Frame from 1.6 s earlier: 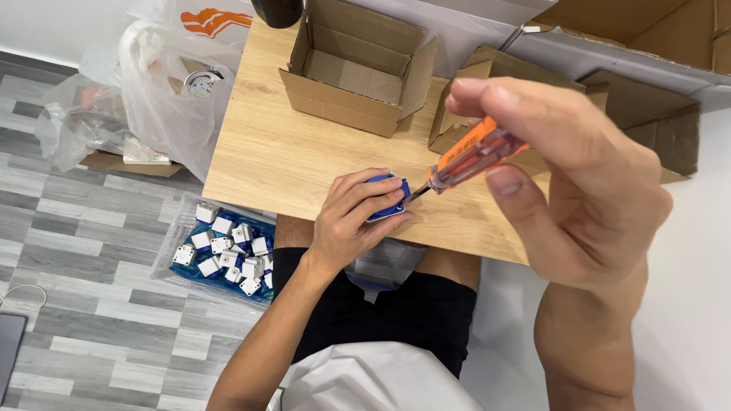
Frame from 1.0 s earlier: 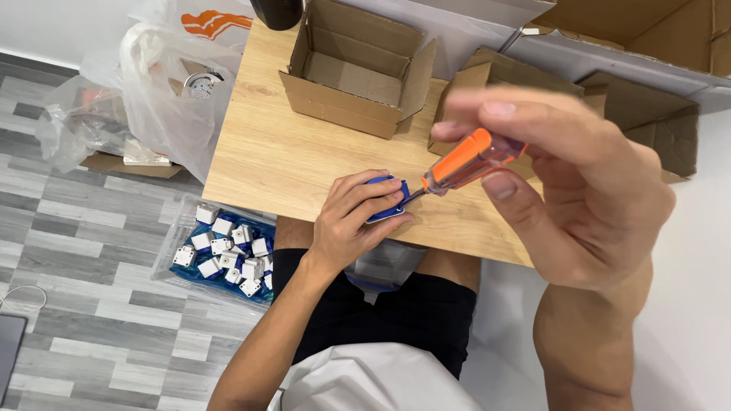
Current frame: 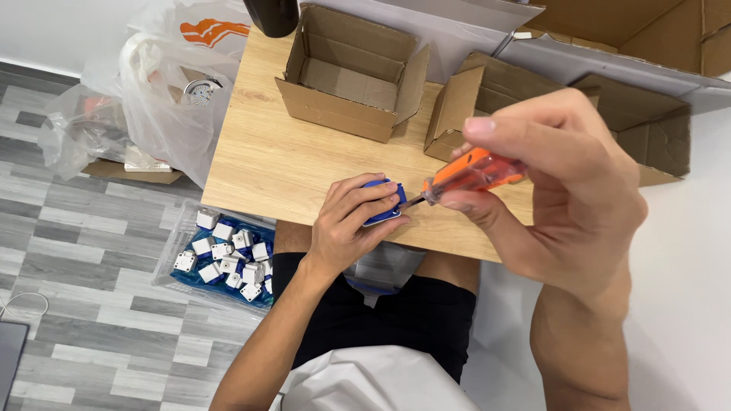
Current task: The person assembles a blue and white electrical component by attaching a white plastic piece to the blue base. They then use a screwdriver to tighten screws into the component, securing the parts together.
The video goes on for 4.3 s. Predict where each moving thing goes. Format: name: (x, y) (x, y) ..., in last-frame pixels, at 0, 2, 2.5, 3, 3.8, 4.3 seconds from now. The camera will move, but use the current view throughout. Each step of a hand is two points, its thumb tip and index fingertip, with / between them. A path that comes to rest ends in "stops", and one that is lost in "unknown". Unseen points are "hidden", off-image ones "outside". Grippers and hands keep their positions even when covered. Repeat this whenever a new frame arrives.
orange-handled screwdriver: (459, 178) hidden hidden (447, 71) (552, 212) (477, 257)
small silver screw: hidden (337, 102) (346, 73) (357, 33) (356, 174) (337, 228)
left hand: (409, 217)/(397, 201) (411, 213)/(402, 200) (399, 204)/(400, 198) (415, 204)/(403, 194) (345, 225)/(332, 187) (347, 250)/(329, 218)

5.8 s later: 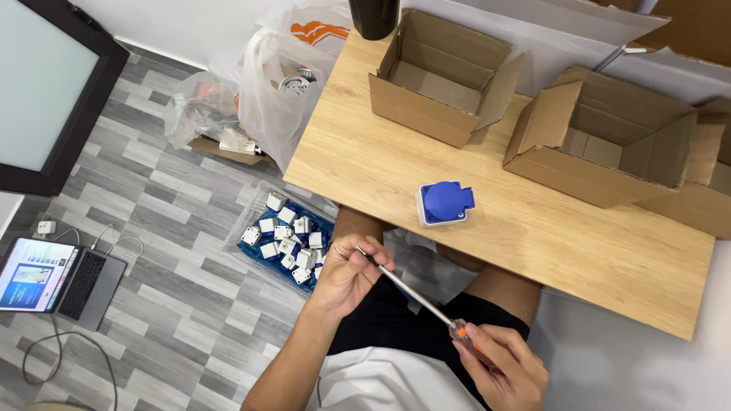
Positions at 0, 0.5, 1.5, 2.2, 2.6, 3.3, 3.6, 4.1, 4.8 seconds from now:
orange-handled screwdriver: (455, 328) (452, 325) (663, 317) (597, 243) (519, 216) (484, 213) (486, 221) (486, 221) (463, 211)
small silver screw: (358, 248) (372, 254) (453, 226) (429, 219) (406, 212) (412, 212) (421, 213) (424, 212) (419, 208)
left hand: (361, 259)/(371, 252) (367, 254)/(374, 249) (445, 225)/(443, 187) (446, 217)/(443, 189) (450, 217)/(444, 189) stops
right hand: (456, 337)/(466, 327) (458, 326)/(464, 327) (680, 339)/outside (610, 259)/outside (535, 236)/(615, 173) (526, 223)/(520, 182) (474, 229)/(517, 200) (463, 244)/(509, 196) (492, 228)/(488, 183)

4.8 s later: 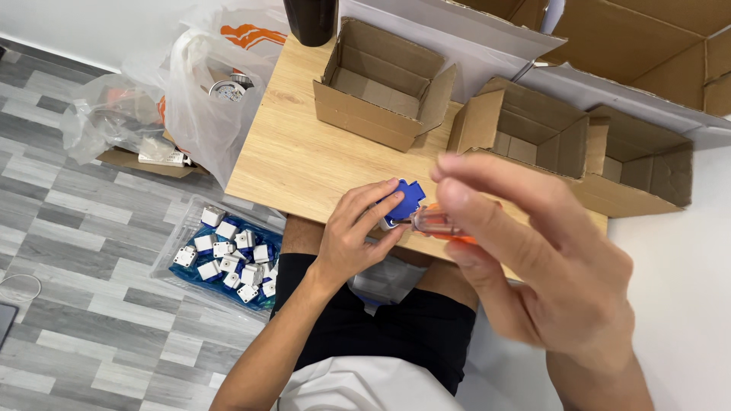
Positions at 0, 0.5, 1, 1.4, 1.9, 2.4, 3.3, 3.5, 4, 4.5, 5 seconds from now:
orange-handled screwdriver: (434, 221) (431, 223) (436, 225) (443, 225) (437, 222) (434, 223) (441, 216) (452, 225) stops
right hand: (460, 234)/(456, 194) (445, 236)/(448, 198) (435, 227)/(452, 202) (423, 231)/(453, 204) (429, 229)/(449, 207) (446, 228)/(447, 212) (468, 221)/(450, 195) (436, 228)/(462, 204) (432, 237)/(468, 201) (447, 232)/(472, 201) (467, 231)/(471, 202)

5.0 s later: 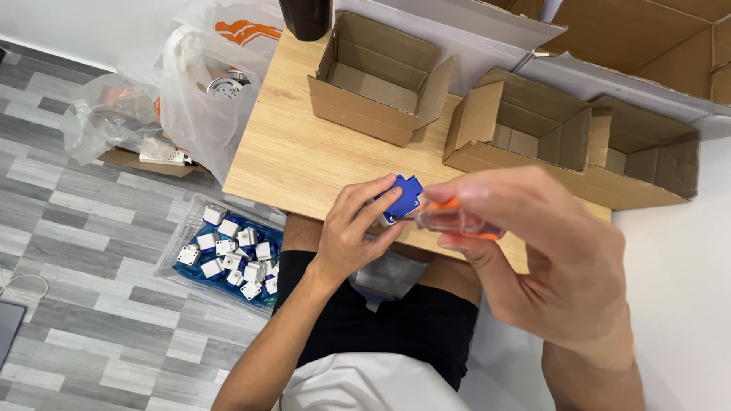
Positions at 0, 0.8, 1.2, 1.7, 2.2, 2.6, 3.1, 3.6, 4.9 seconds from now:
orange-handled screwdriver: (448, 217) (454, 204) (454, 207) (459, 202) (469, 203) (464, 201) (459, 202) (447, 201) (441, 205)
right hand: (461, 225)/(463, 196) (456, 212)/(480, 162) (439, 217)/(477, 169) (439, 211)/(479, 173) (438, 212)/(491, 166) (443, 219)/(493, 157) (445, 215)/(495, 147) (444, 206)/(460, 159) (422, 222)/(460, 171)

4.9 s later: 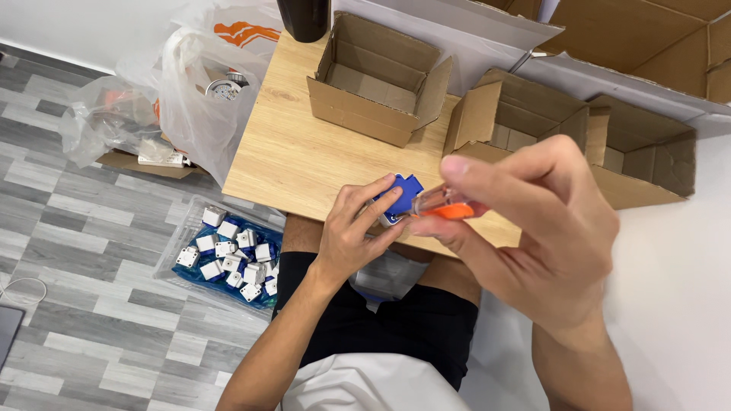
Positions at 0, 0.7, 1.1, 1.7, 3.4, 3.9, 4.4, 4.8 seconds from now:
orange-handled screwdriver: (441, 203) (448, 196) (463, 198) (518, 170) hidden (465, 134) (458, 125) (462, 127)
blue and white electrical socket: (400, 198) (402, 198) (403, 198) (400, 201) (411, 213) (409, 207) stops
left hand: (411, 216)/(401, 190) (412, 214)/(402, 190) (410, 213)/(402, 192) (418, 214)/(400, 188) (410, 208)/(416, 195) (415, 215)/(412, 189) stops
right hand: (422, 220)/(460, 169) (434, 186)/(460, 173) (448, 180)/(481, 174) (557, 166)/(631, 131) unknown

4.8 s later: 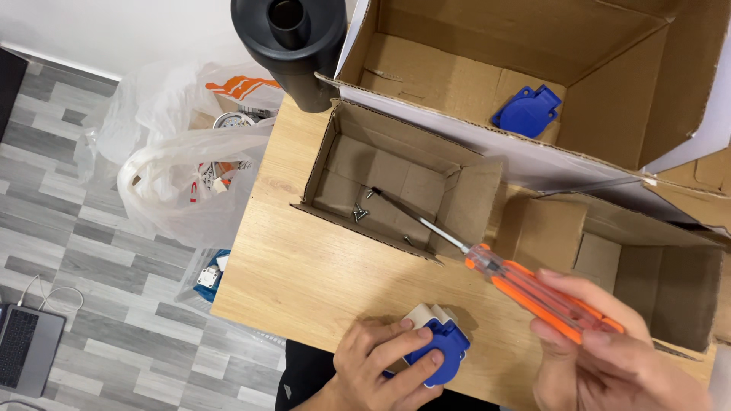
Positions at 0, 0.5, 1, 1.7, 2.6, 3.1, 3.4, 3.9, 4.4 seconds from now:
orange-handled screwdriver: (514, 281) (602, 345) outside outside outside outside outside outside outside
blue and white electrical socket: (434, 346) (433, 351) (426, 358) stops
small silver screw: (370, 193) (399, 214) (430, 326) (358, 402) outside outside outside outside hidden
left hand: (441, 380)/(438, 356) outside/(424, 364) outside/(369, 380) outside outside outside outside outside outside
right hand: (559, 310)/(563, 286) (658, 402)/outside outside outside outside outside outside outside outside

